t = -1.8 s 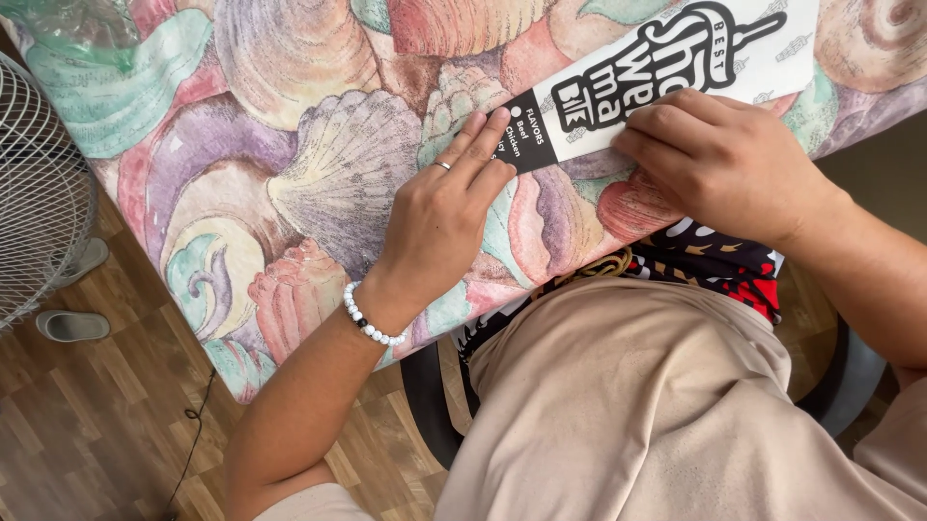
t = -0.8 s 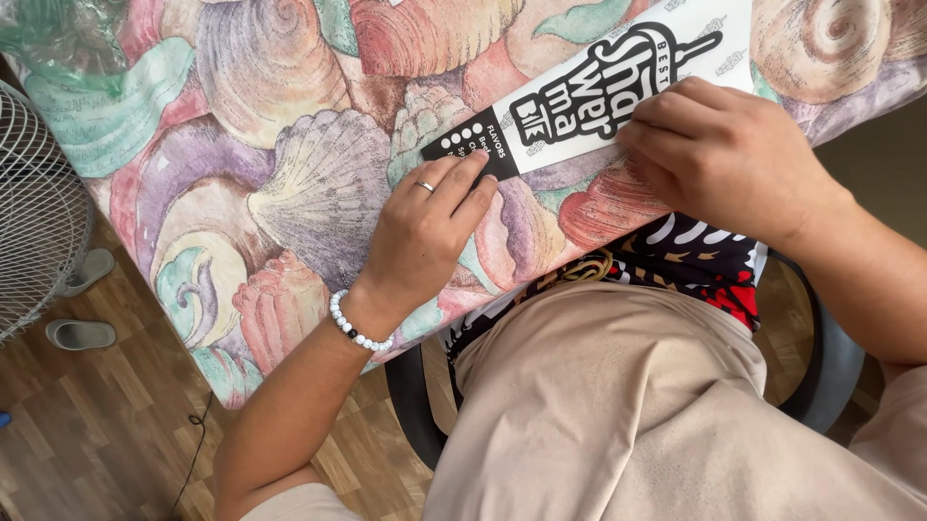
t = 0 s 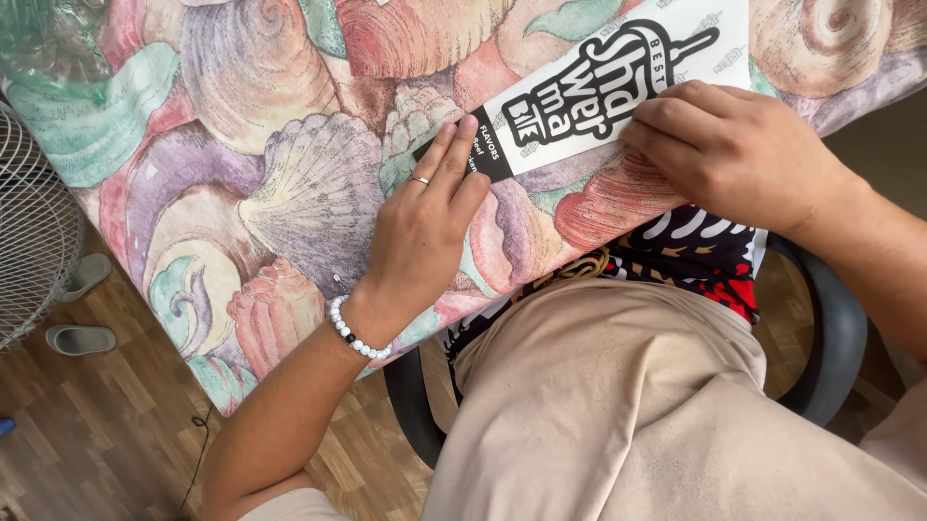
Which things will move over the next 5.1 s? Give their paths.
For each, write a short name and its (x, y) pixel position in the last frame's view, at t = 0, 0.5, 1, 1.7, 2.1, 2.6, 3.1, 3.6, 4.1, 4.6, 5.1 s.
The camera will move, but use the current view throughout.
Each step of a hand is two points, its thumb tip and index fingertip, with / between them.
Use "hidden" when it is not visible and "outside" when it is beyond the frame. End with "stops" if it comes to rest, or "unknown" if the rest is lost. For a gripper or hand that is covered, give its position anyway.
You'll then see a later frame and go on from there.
folded shawarma wrapper with black tip: (597, 94) (593, 92) (608, 57) (576, 87) (583, 89) (582, 88) (572, 94) (590, 94) (584, 89) (605, 64) (571, 88)
left hand: (471, 186)/(472, 198) (471, 186)/(479, 178) (486, 186)/(493, 178) (486, 191)/(538, 144) (486, 184)/(542, 140) (483, 163)/(521, 150) (515, 170)/(535, 136) (533, 183)/(581, 120) (455, 181)/(477, 134) (454, 187)/(475, 138) (497, 116)/(474, 106)
right hand: (647, 133)/(632, 128) (657, 120)/(647, 118) (487, 106)/(545, 120) outside/(742, 29) (665, 121)/(648, 116) (692, 108)/(673, 103) (608, 90)/(579, 59) outside (667, 123)/(660, 128) (513, 104)/(497, 97) (593, 49)/outside

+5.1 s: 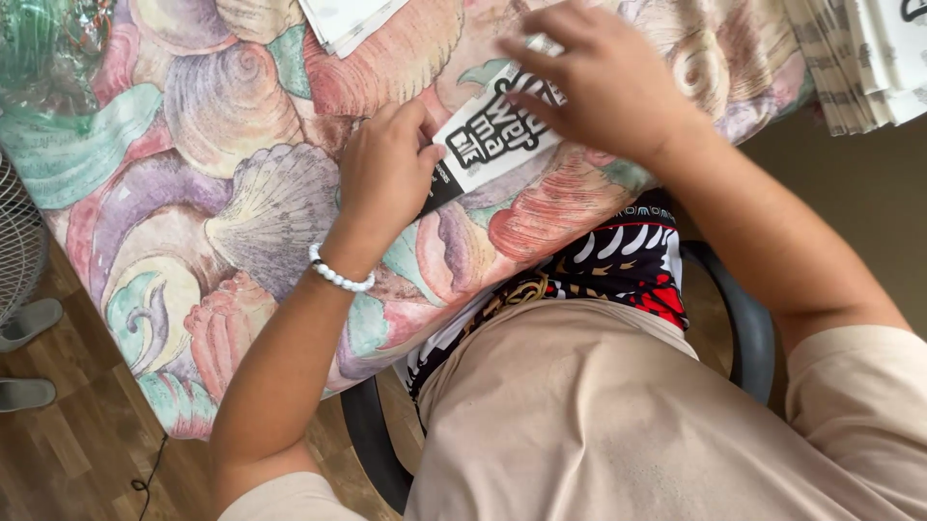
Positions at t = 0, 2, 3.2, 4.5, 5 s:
folded shawarma wrapper with black tip: (500, 127) (360, 11) (344, 14) (337, 23) hidden
stack of unfolded printed wrapper sheets: hidden outside outside outside (374, 11)
left hand: (443, 151)/(422, 141) (336, 11)/(338, 23) (334, 14)/outside outside (301, 114)/(297, 108)
right hand: (512, 96)/(497, 48) (362, 15)/outside (352, 17)/outside outside outside

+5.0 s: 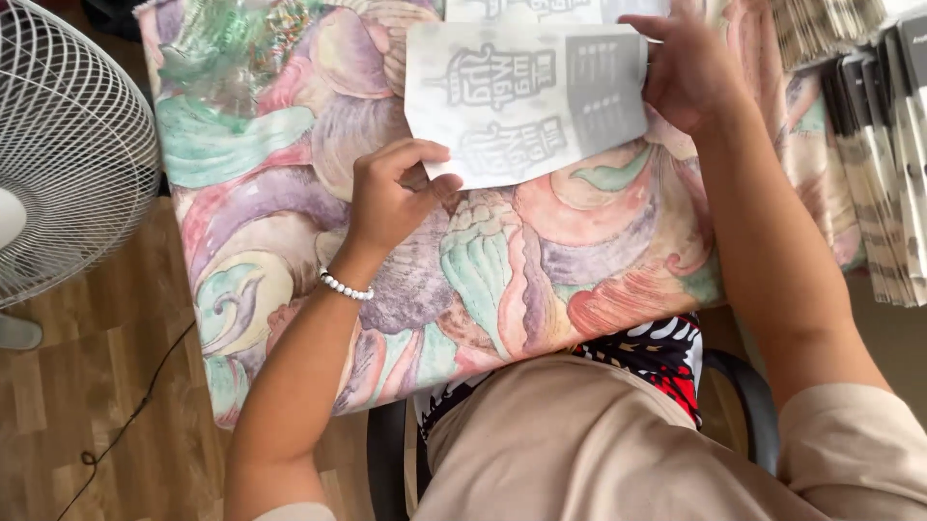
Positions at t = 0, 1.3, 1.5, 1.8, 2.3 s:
stack of unfolded printed wrapper sheets: (524, 101) (537, 135) (531, 130) (540, 131) (548, 131)
left hand: (460, 171)/(448, 161) (423, 142)/(427, 129) (412, 141)/(393, 117) (401, 136)/(391, 127) (421, 141)/(423, 136)
right hand: (650, 23)/(611, 26) (636, 106)/(647, 55) (637, 90)/(664, 77) (653, 89)/(667, 67) (656, 88)/(670, 60)

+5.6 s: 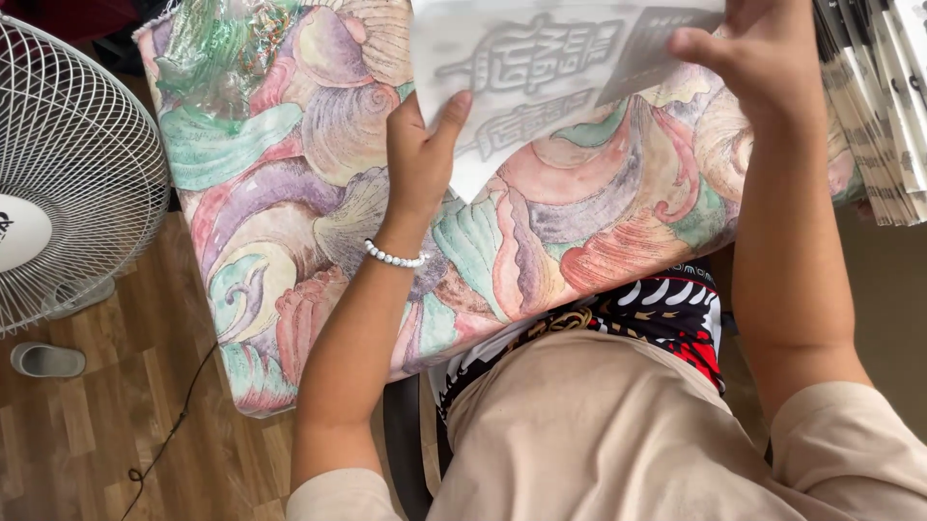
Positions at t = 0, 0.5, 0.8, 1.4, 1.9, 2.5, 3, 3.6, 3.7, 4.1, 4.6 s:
stack of unfolded printed wrapper sheets: (558, 72) (557, 75) (550, 75) (547, 80) (545, 78) (551, 88) (552, 83) (551, 85) (552, 85) (527, 80) hidden
single unfolded printed wrapper sheet: hidden hidden hidden hidden hidden hidden hidden hidden hidden (534, 88) (570, 171)
left hand: (468, 94)/(471, 80) (445, 94)/(456, 85) (448, 99)/(456, 88) (451, 103)/(457, 85) (441, 99)/(451, 78) (466, 120)/(466, 99) (463, 109)/(462, 88) (467, 113)/(470, 101) (467, 113)/(470, 101) (467, 113)/(472, 102) (478, 213)/(474, 187)
right hand: (675, 57)/outside (646, 57)/(679, 15) (633, 67)/(667, 28) (639, 70)/(671, 28) (630, 73)/(659, 38) (638, 66)/(655, 36) (642, 63)/(664, 33) (621, 82)/(643, 50) (628, 74)/(651, 40) unknown

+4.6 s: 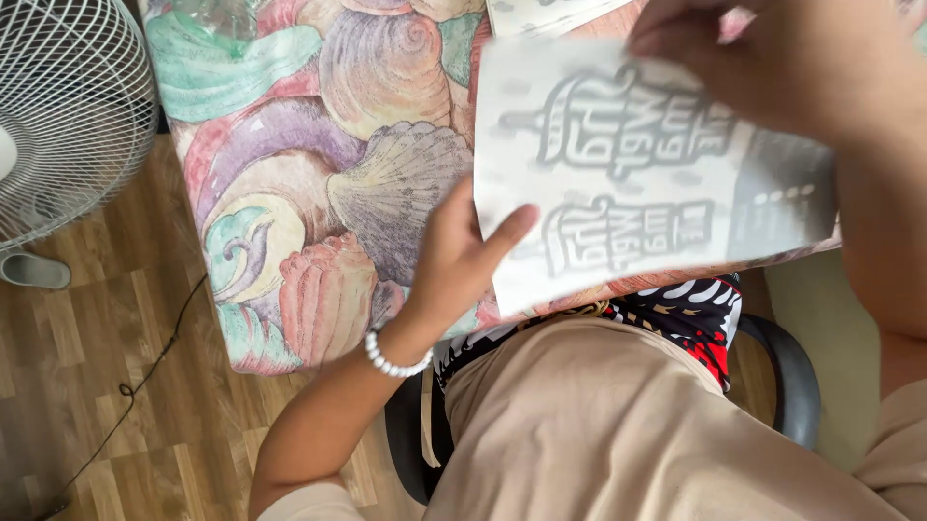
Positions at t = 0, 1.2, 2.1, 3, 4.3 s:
single unfolded printed wrapper sheet: (645, 174) (587, 188) (583, 192) (586, 192) (603, 189)
left hand: (532, 213)/(523, 174) (455, 108)/(478, 104) (477, 104)/(467, 125) (445, 90)/(442, 107) (497, 149)/(535, 96)
right hand: (672, 36)/(646, 55) (594, 92)/(582, 98) (619, 100)/(554, 104) (585, 102)/(510, 110) (684, 95)/(637, 82)

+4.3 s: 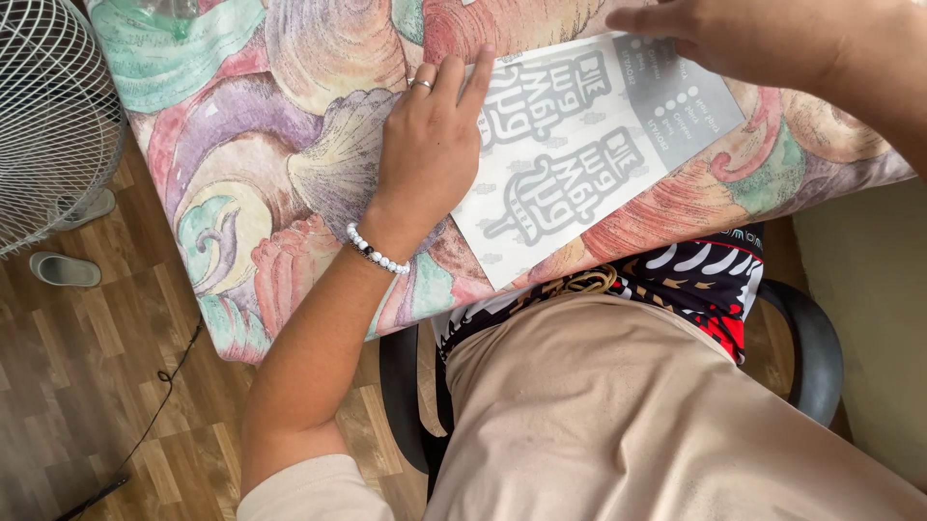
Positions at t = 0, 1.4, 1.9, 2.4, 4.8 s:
single unfolded printed wrapper sheet: (579, 148) (572, 147) (567, 147) (563, 153) (586, 93)
left hand: (455, 113)/(487, 48) (474, 113)/(510, 51) (460, 98)/(487, 62) (470, 100)/(489, 60) (459, 82)/(456, 80)
right hand: (670, 30)/(615, 20) (671, 30)/outside (716, 38)/(671, 27) (619, 70)/(601, 64) (582, 26)/outside

